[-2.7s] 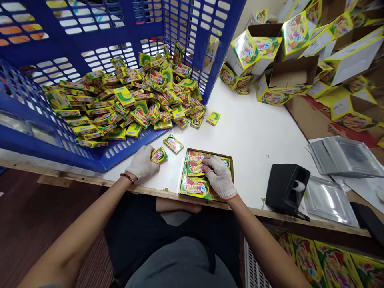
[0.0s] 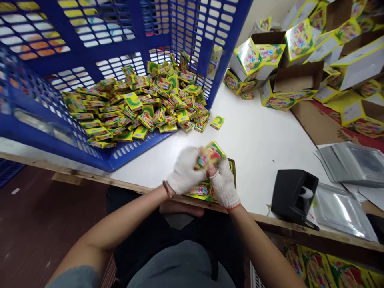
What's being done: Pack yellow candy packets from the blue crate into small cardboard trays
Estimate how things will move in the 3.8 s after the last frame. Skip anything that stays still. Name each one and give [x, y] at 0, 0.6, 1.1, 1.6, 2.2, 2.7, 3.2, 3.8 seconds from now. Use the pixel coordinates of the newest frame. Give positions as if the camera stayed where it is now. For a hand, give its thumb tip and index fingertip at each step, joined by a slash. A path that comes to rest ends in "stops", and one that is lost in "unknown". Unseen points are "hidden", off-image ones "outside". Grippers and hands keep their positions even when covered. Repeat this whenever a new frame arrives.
yellow candy packet: hidden [161, 113] [190, 137] [222, 190] stops
yellow candy packet: hidden hidden hidden hidden [184, 121] [231, 149] [226, 161] [222, 157]
left hand: [203, 164]/[200, 148] [168, 119]/[159, 118] [184, 147]/[185, 128] [184, 143]/[184, 131] [181, 126]/[181, 125] [219, 158]/[217, 142] [222, 155]/[220, 155] [218, 180]/[217, 161]
right hand: [212, 163]/[216, 148] [211, 183]/[214, 183] [216, 178]/[215, 179] [224, 167]/[223, 172] [221, 167]/[216, 166] [240, 150]/[235, 145] [244, 156]/[243, 151] [223, 166]/[223, 153]

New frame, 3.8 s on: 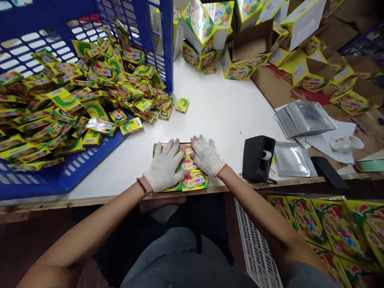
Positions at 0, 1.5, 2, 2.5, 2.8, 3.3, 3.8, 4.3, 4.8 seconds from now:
clear plastic cover sheet: [293, 159] [293, 159] [297, 158] [302, 155] [233, 154] [178, 166] [179, 167] [177, 165] [177, 162]
left hand: [188, 171]/[185, 152] [175, 192]/[183, 185] [175, 190]/[182, 186] [178, 196]/[188, 184] [180, 205]/[189, 187] [201, 155]/[203, 145] [205, 158]/[206, 147] [209, 169]/[206, 151] [209, 166]/[207, 147]
right hand: [191, 155]/[190, 141] [280, 154]/[280, 155] unknown

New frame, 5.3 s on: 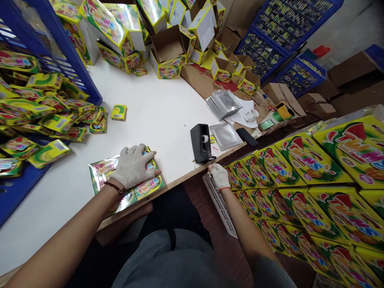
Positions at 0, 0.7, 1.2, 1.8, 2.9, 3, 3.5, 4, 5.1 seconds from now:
small cardboard candy tray: [128, 181] [128, 181] [131, 182] [129, 170] [128, 166] [128, 166] [127, 167] [128, 170] [127, 173]
clear plastic cover sheet: [125, 180] [129, 181] [129, 182] [129, 169] [124, 167] [125, 167] [124, 168] [127, 170] [126, 172]
left hand: [160, 170]/[155, 154] [159, 168]/[156, 156] [145, 174]/[150, 160] [124, 189]/[127, 175] [130, 193]/[133, 189] [130, 193]/[133, 189] [129, 192]/[133, 189] [128, 195]/[134, 190] [116, 170]/[115, 165]
right hand: [209, 168]/[211, 172] [158, 168]/[167, 166] [159, 170]/[159, 163] [154, 181]/[138, 177] unknown

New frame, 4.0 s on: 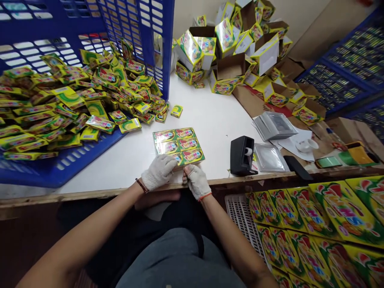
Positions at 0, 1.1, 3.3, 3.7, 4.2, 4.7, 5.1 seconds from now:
small cardboard candy tray: [179, 147] [179, 148] [195, 146] [196, 146] [195, 147] stops
clear plastic cover sheet: [178, 146] [178, 147] [191, 145] [192, 145] stops
left hand: [171, 168]/[175, 166] [170, 144]/[170, 140] [185, 169]/[188, 168] [183, 170]/[190, 169] [189, 173]/[195, 167] [194, 169]/[193, 167] [176, 134]/[172, 125]
right hand: [184, 166]/[185, 171] [204, 154]/[208, 155] [253, 172]/[250, 176] [232, 179]/[231, 183] [196, 169]/[196, 174] [198, 168]/[201, 172] [209, 149]/[211, 153]

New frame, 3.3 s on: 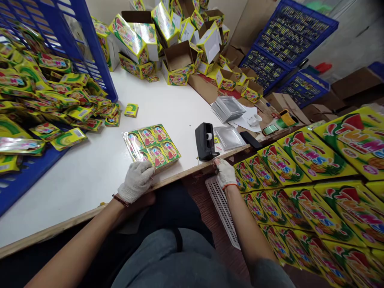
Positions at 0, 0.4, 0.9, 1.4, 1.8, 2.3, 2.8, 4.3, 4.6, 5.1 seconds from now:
small cardboard candy tray: [152, 149] [153, 149] [152, 151] [153, 150] [154, 151] [163, 159] [159, 145] stops
clear plastic cover sheet: [151, 148] [152, 148] [151, 150] [152, 149] [154, 151] [162, 158] [159, 144] stops
left hand: [150, 175]/[154, 173] [147, 177]/[155, 173] [154, 178]/[159, 170] [159, 172]/[159, 170] [130, 141]/[125, 132] [129, 159]/[132, 147] [144, 168]/[145, 163] [154, 162]/[159, 161] [153, 163]/[159, 163] [156, 162]/[163, 159]
right hand: [214, 158]/[214, 162] [198, 171]/[198, 174] [159, 172]/[163, 177] [163, 170]/[168, 173] [172, 147]/[175, 150] [143, 188]/[151, 164] [171, 166]/[163, 159] unknown

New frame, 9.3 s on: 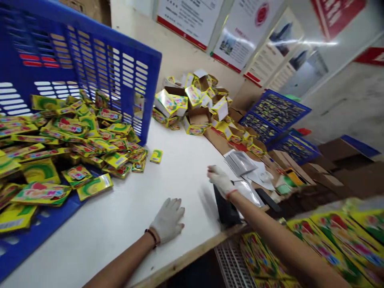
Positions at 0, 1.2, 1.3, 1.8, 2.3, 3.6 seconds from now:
open yellow cardboard box: [197, 122] [200, 121] [200, 121] [203, 137] stops
yellow candy packet: [174, 127] [174, 127] [174, 127] [174, 127] [167, 140] [152, 182]
left hand: [182, 226]/[184, 213] [182, 208]/[183, 209] [182, 208]/[183, 209] [183, 219]/[182, 217] [177, 223]/[183, 225] [160, 246]/[164, 226]

